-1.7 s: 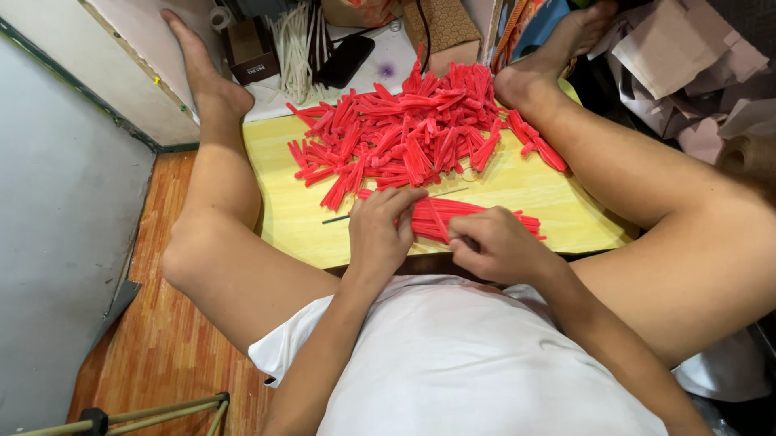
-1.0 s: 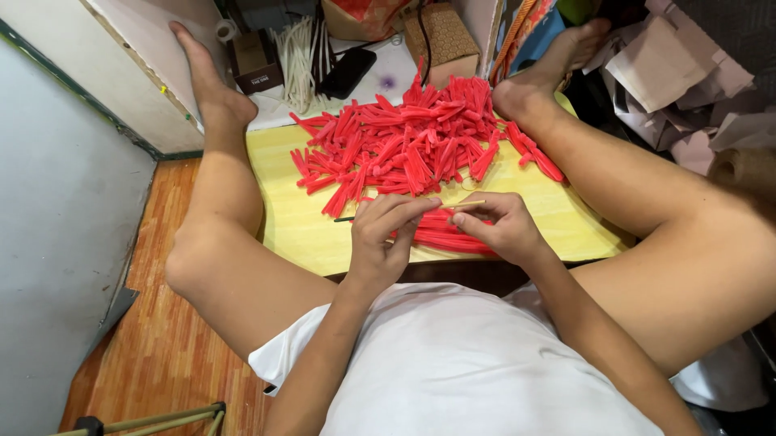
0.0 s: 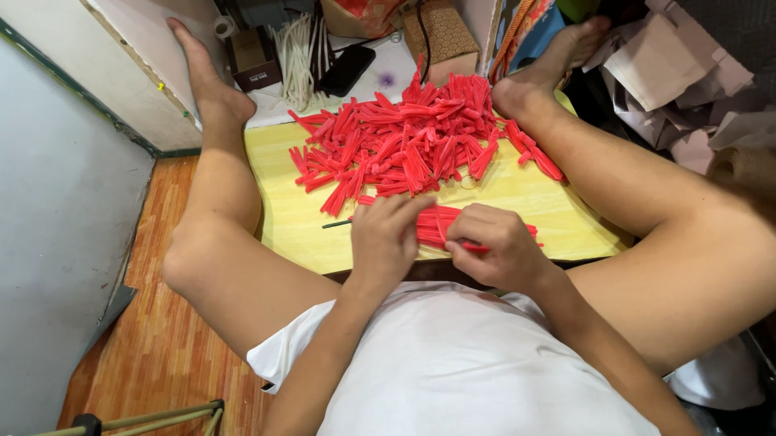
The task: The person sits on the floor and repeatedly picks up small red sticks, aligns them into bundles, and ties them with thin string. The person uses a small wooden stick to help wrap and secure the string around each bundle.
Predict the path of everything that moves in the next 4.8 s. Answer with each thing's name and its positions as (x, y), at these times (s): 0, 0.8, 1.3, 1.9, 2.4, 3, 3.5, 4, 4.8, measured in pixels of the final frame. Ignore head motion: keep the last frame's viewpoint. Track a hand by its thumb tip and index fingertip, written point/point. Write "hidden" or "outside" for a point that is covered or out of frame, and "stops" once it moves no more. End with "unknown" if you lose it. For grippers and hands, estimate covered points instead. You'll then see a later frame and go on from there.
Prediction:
thin wooden stick with dark tip: (394, 214) (403, 213) (414, 213) (439, 221) (421, 221) (400, 221) (400, 213) (419, 227) (331, 190)
small bunch of red pipe cleaners: (436, 220) (451, 214) (442, 208) (463, 216) (453, 211) (446, 218) (437, 217) (442, 230) (501, 229)
left hand: (412, 217)/(435, 203) (420, 226)/(446, 214) (416, 226)/(445, 207) (434, 228)/(462, 218) (436, 224)/(452, 200) (419, 225)/(442, 224) (415, 220)/(421, 213) (428, 228)/(438, 220) (323, 192)/(332, 184)
right hand: (444, 243)/(445, 245) (473, 210)/(472, 212) (457, 210)/(455, 212) (470, 217)/(470, 224) (471, 209)/(465, 212) (463, 217)/(462, 226) (457, 222)/(453, 219) (439, 240)/(437, 220) (524, 222)/(529, 226)

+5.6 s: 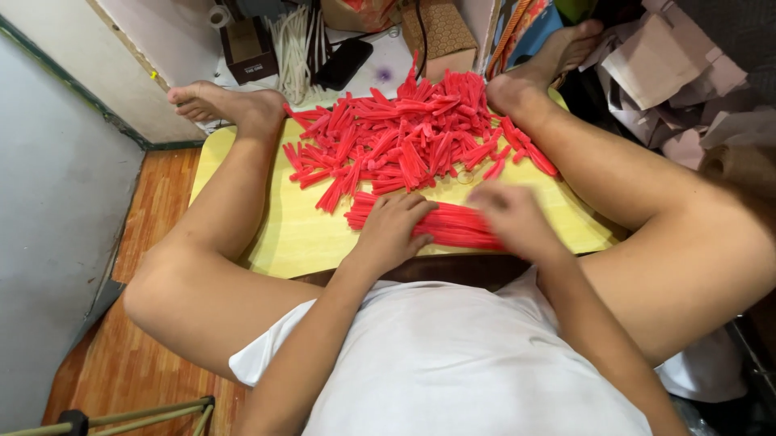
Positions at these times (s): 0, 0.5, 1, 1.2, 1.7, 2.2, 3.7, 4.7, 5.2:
thin wooden stick with dark tip: hidden hidden (427, 238) (423, 241) (471, 207) (470, 201) (452, 190) (440, 198) (470, 209)
small bunch of red pipe cleaners: hidden (460, 177) (396, 201) (372, 204) (422, 224) (427, 227) (347, 175) (340, 177) (341, 188)
left hand: (428, 239)/(435, 208) (428, 228)/(430, 212) (388, 164)/(405, 153) (346, 162)/(367, 155) (426, 197)/(447, 203) (435, 205)/(451, 220) (259, 137)/(269, 134) (259, 142)/(267, 137) (266, 135)/(280, 134)
right hand: (478, 204)/(468, 197) (498, 171)/(497, 176) (424, 242)/(432, 240) (417, 247)/(423, 251) (439, 214)/(442, 200) (445, 208)/(445, 205) (437, 199)/(434, 205) (428, 201)/(422, 219) (441, 199)/(438, 199)

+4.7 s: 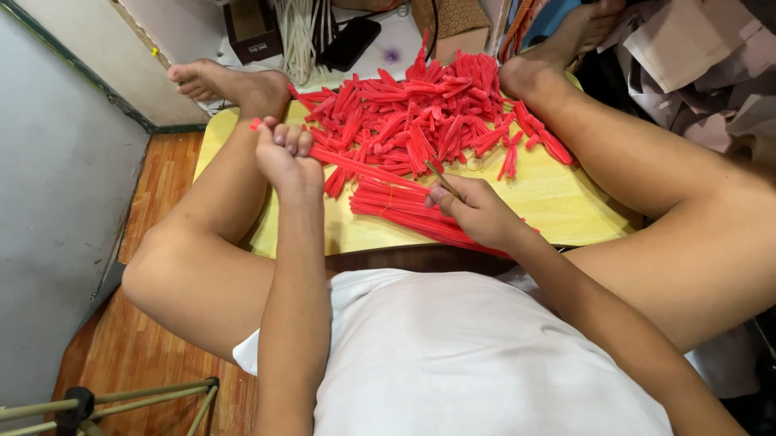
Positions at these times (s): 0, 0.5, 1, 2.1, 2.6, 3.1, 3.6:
thin wooden stick with dark tip: (449, 185) (480, 198) (507, 180) (529, 163) (516, 151) (452, 202) (436, 192)
large banded bundle of red pipe cleaners: (441, 218) (441, 218) (441, 218) (441, 218) (441, 218) (431, 211) (442, 184)
small bunch of red pipe cleaners: (346, 162) (346, 174) (453, 163) (461, 167) (454, 160) (359, 129) (352, 126)
left hand: (262, 125)/(271, 120) (270, 118)/(284, 117) (463, 158)/(479, 171) (463, 166)/(468, 189) (454, 157)/(467, 170) (354, 112)/(374, 114) (342, 113)/(362, 114)
right hand: (436, 189)/(430, 207) (449, 186)/(447, 186) (472, 157)/(468, 157) (469, 162)/(469, 160) (500, 133)/(470, 133) (436, 231)/(432, 189) (431, 192)/(437, 193)

